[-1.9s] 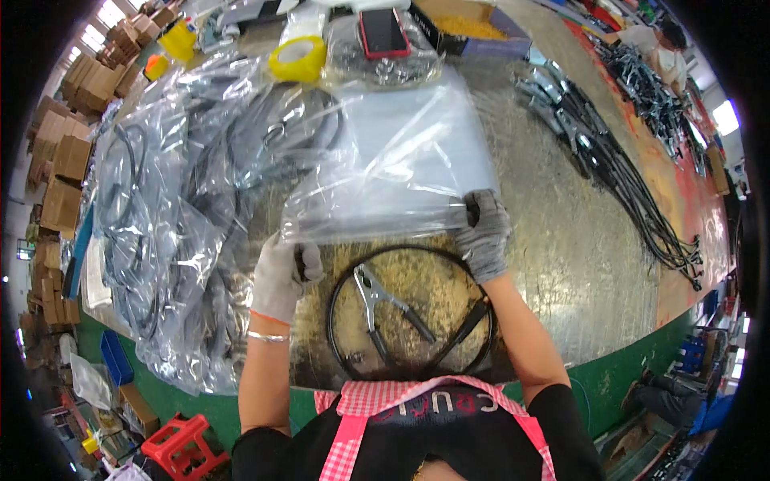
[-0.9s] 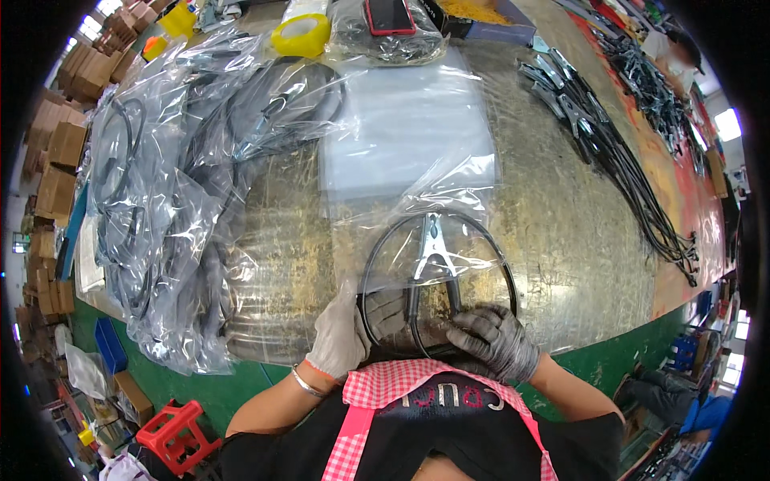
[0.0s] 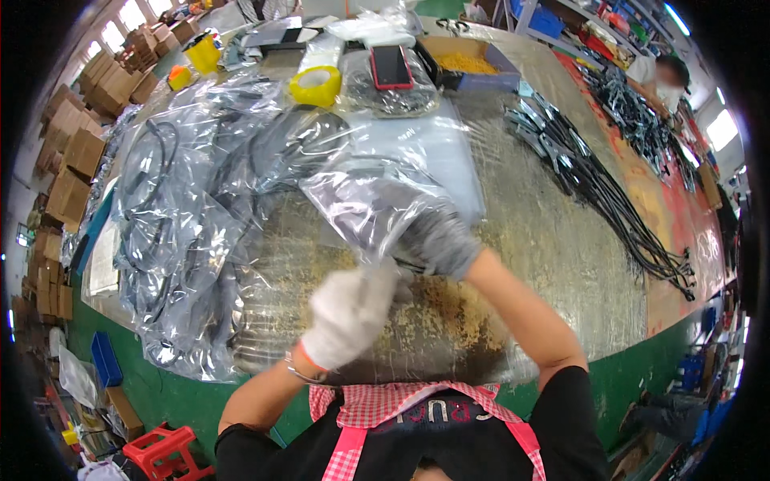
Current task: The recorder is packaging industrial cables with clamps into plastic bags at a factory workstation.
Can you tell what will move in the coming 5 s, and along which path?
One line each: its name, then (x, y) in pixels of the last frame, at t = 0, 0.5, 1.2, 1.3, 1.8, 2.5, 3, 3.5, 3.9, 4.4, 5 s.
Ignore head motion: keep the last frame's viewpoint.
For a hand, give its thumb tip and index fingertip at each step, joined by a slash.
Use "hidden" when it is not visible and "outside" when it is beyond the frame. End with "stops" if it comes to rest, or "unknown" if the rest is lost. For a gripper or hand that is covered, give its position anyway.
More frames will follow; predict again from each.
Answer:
black cable with metal clamp: (391, 216) (406, 203) (362, 208) (265, 166) (145, 218) hidden hidden hidden hidden hidden hidden
clear plastic bag: (379, 204) (404, 197) (356, 180) (263, 149) (146, 210) hidden hidden hidden hidden hidden hidden
black cable with metal clamp: hidden hidden hidden hidden hidden (589, 211) (588, 207) (442, 208) (434, 245) (408, 306) (388, 320)
left hand: (390, 278)/(383, 273) (257, 148)/(315, 210) (275, 141)/(286, 138) (172, 86)/(192, 93) (154, 190)/(154, 179) (333, 302)/(342, 278) (323, 292)/(328, 264) (204, 198)/(230, 203) (388, 279)/(404, 248) (407, 378)/(412, 363) (394, 311)/(384, 274)
right hand: (397, 238)/(391, 223) (510, 157)/(527, 150) (574, 82)/(561, 88) (581, 93)/(571, 98) (476, 247)/(480, 239) (573, 196)/(586, 192) (577, 198)/(577, 197) (556, 288)/(553, 280) (444, 233)/(444, 223) (472, 237)/(447, 244) (434, 283)/(432, 266)

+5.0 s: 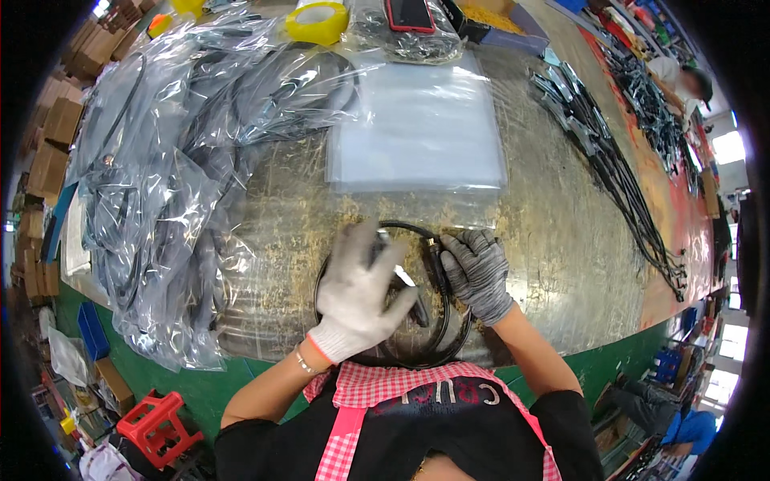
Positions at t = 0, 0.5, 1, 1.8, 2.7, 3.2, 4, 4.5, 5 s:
black cable with metal clamp: (395, 295) (416, 291) (404, 292) (404, 292) (428, 291) (435, 285) (458, 211) (294, 137) (275, 105)
clear plastic bag: (415, 129) (422, 129) (422, 134) (399, 170) (425, 198) (437, 230) (457, 204) (296, 74) (287, 99)
left hand: (404, 287)/(396, 244) (412, 293)/(416, 255) (387, 189)/(389, 145) (306, 193)/(331, 189) (359, 258)/(367, 229) (372, 287)/(376, 299) (380, 290)/(387, 266) (248, 72)/(224, 46) (294, 145)/(288, 95)
right hand: (447, 255)/(447, 236) (425, 182)/(430, 170) (425, 199)/(430, 191) (448, 233)/(454, 219) (492, 232)/(463, 235) (508, 240)/(482, 232) (549, 247)/(544, 221) (586, 215)/(578, 188) (547, 218)/(547, 210)

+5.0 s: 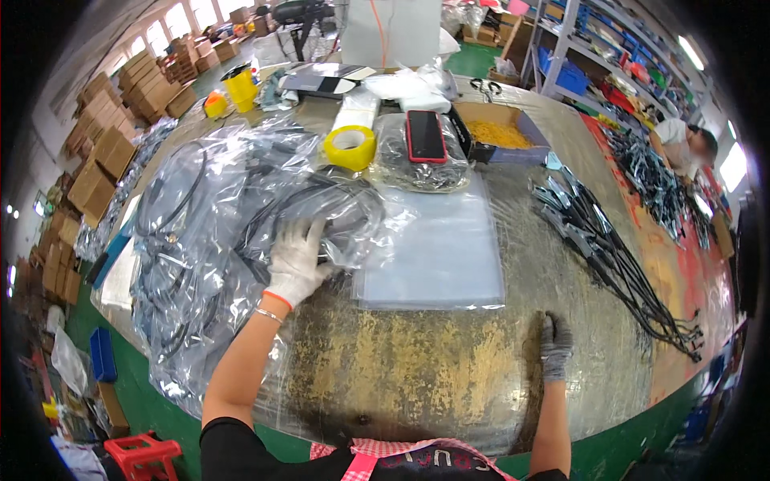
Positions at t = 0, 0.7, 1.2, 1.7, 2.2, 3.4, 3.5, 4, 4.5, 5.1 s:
black cable with metal clamp: hidden (610, 285) (529, 365) (401, 255) (429, 382) (417, 387) (417, 389) (423, 393) (429, 392) (429, 392)
clear plastic bag: hidden hidden hidden hidden hidden (434, 251) (434, 251) (432, 267) (438, 267) (443, 266)
left hand: (329, 262)/(326, 220) (329, 286)/(319, 261) (458, 394)/(470, 372) (256, 315)/(262, 303) (410, 406)/(423, 388) (414, 379)/(406, 336) (427, 382)/(427, 338) (437, 389)/(449, 356) (439, 323)/(411, 296) (408, 301)/(404, 298)
right hand: (547, 322)/(548, 314) (594, 278)/(605, 270) (509, 378)/(508, 365) (545, 375)/(550, 373) (561, 309)/(537, 324) (444, 316)/(443, 303) (445, 320)/(443, 308) (454, 343)/(449, 317) (445, 300)/(450, 298) (422, 325)/(443, 305)

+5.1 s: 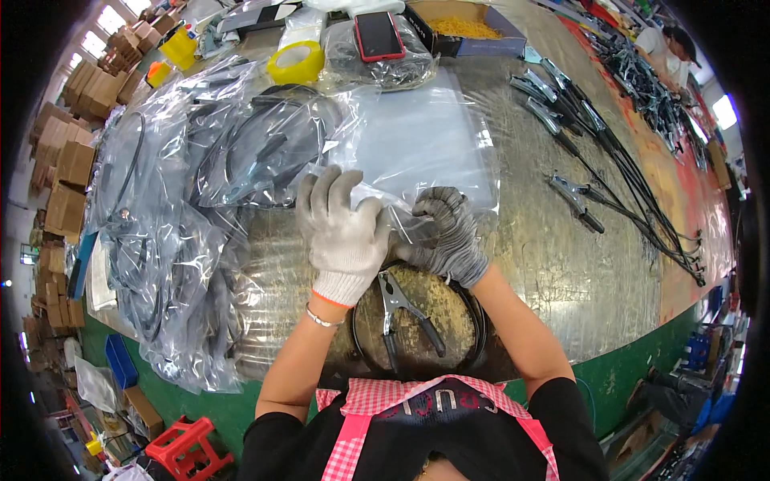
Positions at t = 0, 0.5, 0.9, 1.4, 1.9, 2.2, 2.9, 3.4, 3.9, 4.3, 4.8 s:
black cable with metal clamp: (417, 322) (417, 322) (418, 323) (446, 238) (354, 267) (260, 164) (270, 142) stops
clear plastic bag: (415, 166) (397, 178) (421, 240) (447, 239) (354, 243) (268, 150) (283, 147) stops
black cable with metal clamp: (626, 215) (626, 215) (626, 215) (626, 215) (626, 215) (626, 215) (607, 226) (447, 218) (420, 323) (414, 308) (400, 317)
left hand: (380, 212)/(374, 209) (316, 222)/(330, 214) (377, 332)/(364, 296) (410, 341)/(405, 310) (222, 199)/(229, 164) (272, 209)/(237, 164) (334, 242)/(323, 215) (332, 240)/(335, 249) (396, 319)/(385, 287) (405, 388)/(389, 367) (384, 307)/(383, 264)
right hand: (402, 238)/(423, 211) (465, 220)/(472, 201) (493, 278)/(464, 285) (518, 255)/(500, 247) (523, 258)/(528, 230) (547, 247)/(544, 238) (553, 223)/(561, 210) (544, 261)/(548, 241) (466, 253)/(471, 234) (496, 228)/(453, 228) (424, 273)/(423, 260)

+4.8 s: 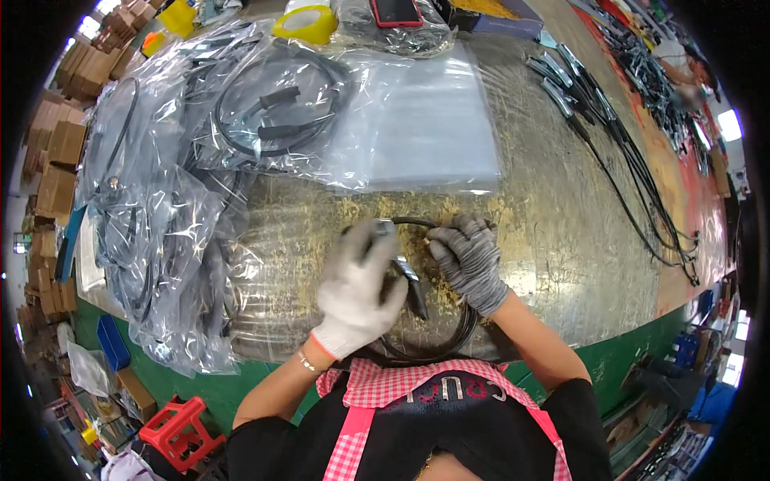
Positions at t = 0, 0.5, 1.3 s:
clear plastic bag: (421, 123) (418, 127) (417, 143)
left hand: (393, 281)/(394, 234) (399, 297)/(416, 271) (360, 170)/(349, 162)
right hand: (434, 246)/(434, 232) (426, 216)/(425, 191) (453, 196)/(455, 184)

